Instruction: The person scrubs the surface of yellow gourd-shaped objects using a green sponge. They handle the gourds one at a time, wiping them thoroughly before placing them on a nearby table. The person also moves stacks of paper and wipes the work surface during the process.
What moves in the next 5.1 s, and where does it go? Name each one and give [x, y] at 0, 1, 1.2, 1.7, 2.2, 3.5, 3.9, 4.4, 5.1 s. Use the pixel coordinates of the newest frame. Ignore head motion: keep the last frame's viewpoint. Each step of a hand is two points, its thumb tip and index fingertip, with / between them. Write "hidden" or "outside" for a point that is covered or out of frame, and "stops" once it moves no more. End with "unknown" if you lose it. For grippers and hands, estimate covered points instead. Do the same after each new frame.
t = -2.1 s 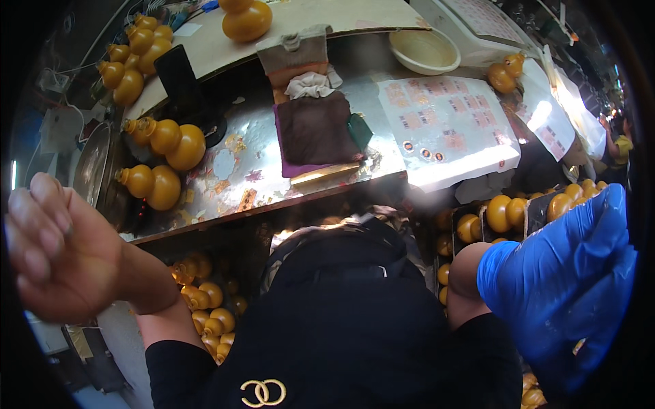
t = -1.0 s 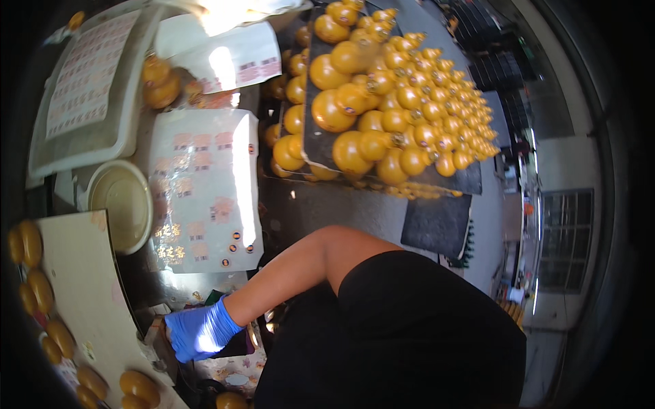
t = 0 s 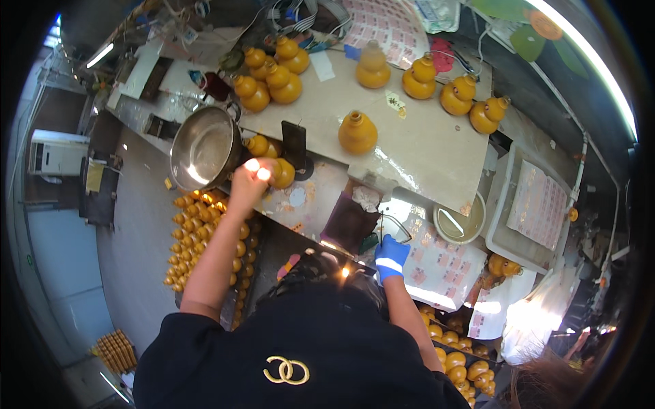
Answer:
yellow gourd-shaped bottle: [372, 69] [372, 69] [372, 69] [370, 77] [372, 78] [401, 261] [345, 383] [348, 396] [349, 393]
yellow gourd-shaped bottle: [457, 96] [457, 96] [457, 96] [457, 96] [457, 107] outside outside outside outside
yellow gourd-shaped bottle: [488, 116] [488, 116] [488, 116] [479, 124] [488, 150] hidden outside outside outside
yellow gourd-shaped bottle: [357, 133] [357, 133] [357, 133] [357, 133] [357, 133] outside outside stops
left hand: [267, 173]/[274, 167] [382, 119]/[382, 106] [378, 96]/[378, 93] [373, 45]/[364, 42] [375, 54]/[368, 48] outside outside outside outside
right hand: [380, 245]/[385, 245] [428, 169]/[432, 168] [499, 114]/[518, 116] [505, 80]/[506, 85] [470, 93]/[477, 96] outside outside outside outside

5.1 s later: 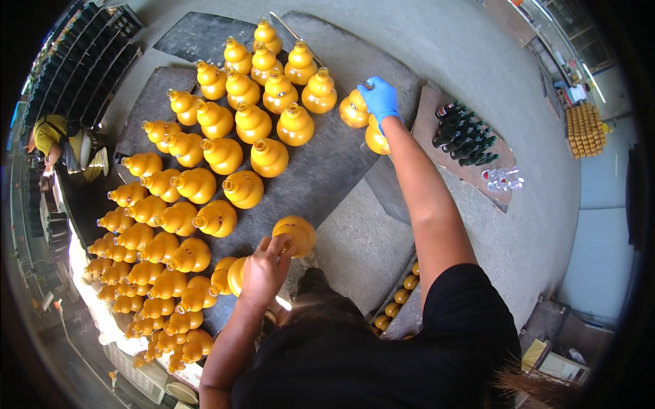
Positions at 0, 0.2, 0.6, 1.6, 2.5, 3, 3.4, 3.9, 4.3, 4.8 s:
yellow gourd-shaped bottle: [242, 276] [243, 270] [250, 268] [270, 257] [267, 272] [267, 270] [264, 261] [277, 214] stops
yellow gourd-shaped bottle: [379, 136] [375, 138] [373, 143] [339, 132] [333, 139] stops
yellow gourd-shaped bottle: [293, 236] [295, 231] [295, 223] [290, 218] [291, 219] [302, 185] [301, 175] stops
left hand: [289, 251]/[286, 238] [291, 246]/[288, 233] [299, 234]/[295, 226] [314, 217]/[306, 211] [305, 235]/[299, 221] [302, 242]/[297, 235] [292, 231]/[289, 227] [285, 183]/[281, 182] [245, 233]/[232, 218] [241, 370]/[237, 366]
right hand: [360, 87]/[366, 85] [355, 87]/[362, 85] [365, 89]/[376, 83] [338, 91]/[343, 81] [303, 214]/[299, 200] [305, 175]/[311, 163] [299, 165]/[306, 152] [335, 203]/[335, 189] [270, 261]/[268, 256] [228, 265]/[228, 254]

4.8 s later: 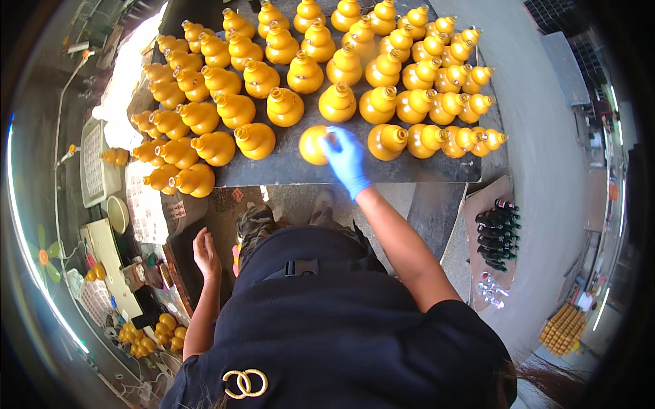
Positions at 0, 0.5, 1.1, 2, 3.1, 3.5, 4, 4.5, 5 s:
yellow gourd-shaped bottle: [317, 145] [342, 141] stops
yellow gourd-shaped bottle: [195, 181] [195, 181] [245, 181] [310, 142] [303, 140] stops
yellow gourd-shaped bottle: [163, 179] [163, 179] [163, 179] [163, 179] [163, 179] [163, 179] [153, 186] [222, 202] [473, 183]
left hand: [207, 237]/[206, 231] [190, 189]/[169, 179] [235, 188]/[227, 176] [311, 139]/[310, 125] [201, 244]/[198, 238] [199, 242]/[198, 237] [131, 178]/[122, 169] [128, 186]/[125, 180] [150, 203]/[144, 195]
right hand: [323, 139]/[330, 132] [345, 133]/[354, 126] [345, 133]/[357, 118] [354, 169]/[362, 151] [323, 157]/[335, 126] [237, 168]/[233, 136] [149, 195]/[149, 182] [235, 203]/[242, 193] [490, 182]/[492, 188]

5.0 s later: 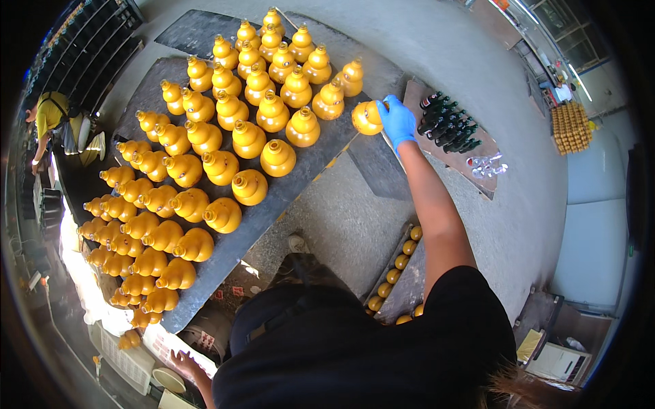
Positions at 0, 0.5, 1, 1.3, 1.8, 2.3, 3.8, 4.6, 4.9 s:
yellow gourd-shaped bottle: outside outside outside outside outside outside [207, 298] [308, 182] [318, 167]
yellow gourd-shaped bottle: [130, 339] [130, 339] [130, 339] [130, 339] [130, 339] [133, 340] [339, 138] [336, 131] [336, 131]
left hand: [180, 352]/[171, 350] [202, 359]/[197, 357] [262, 375]/[259, 376] [252, 391]/[250, 390] outside outside [196, 319]/[187, 312] [312, 189]/[310, 182] [322, 161]/[319, 156]
right hand: [378, 103]/[385, 104] [368, 91]/[368, 99] [249, 151]/[244, 139] [162, 321]/[152, 317] [127, 332]/[119, 323] [124, 339]/[119, 334] [345, 123]/[352, 117] [347, 162]/[349, 148] [361, 202]/[362, 190]

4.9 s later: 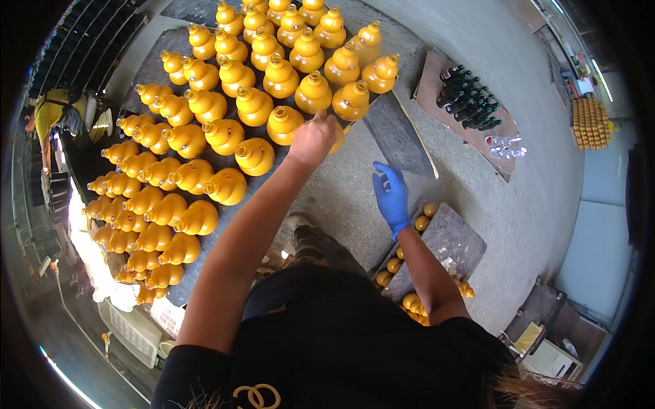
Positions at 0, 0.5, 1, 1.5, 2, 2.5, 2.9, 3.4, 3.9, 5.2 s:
yellow gourd-shaped bottle: [254, 105] [254, 105] [254, 105] [254, 105] [252, 109] [225, 137] [212, 142] stops
left hand: [333, 131]/[330, 125] [282, 156]/[277, 142] [237, 285]/[238, 281] [237, 290]/[238, 287] [248, 312]/[248, 308] [245, 307]/[245, 304] [255, 317]/[255, 314] [250, 313]/[250, 310] [254, 314]/[254, 311] [268, 323]/[268, 321]
right hand: [375, 177]/[376, 164] [321, 129]/[329, 116] [327, 127]/[331, 116] [296, 105]/[300, 80] [247, 93]/[250, 87] [217, 128]/[218, 117] [204, 131]/[205, 113] [241, 148]/[246, 137] [193, 174]/[180, 152] [187, 215]/[186, 205]

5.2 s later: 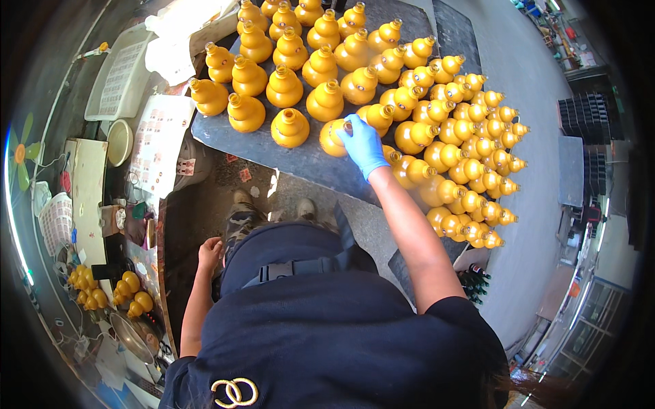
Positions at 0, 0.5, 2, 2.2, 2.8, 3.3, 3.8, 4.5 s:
left hand: [221, 242]/[221, 239] [202, 226]/[203, 223] [189, 216]/[191, 214] [191, 218]/[193, 216] [193, 219]/[195, 216] [190, 225]/[191, 222] [187, 217]/[189, 214] [204, 204]/[206, 201]
right hand: [340, 129]/[348, 123] [287, 83]/[293, 59] [292, 121]/[303, 109] [291, 118]/[303, 107] [236, 111]/[250, 96] [241, 107]/[252, 99] [352, 150]/[376, 141] [375, 167]/[403, 164]

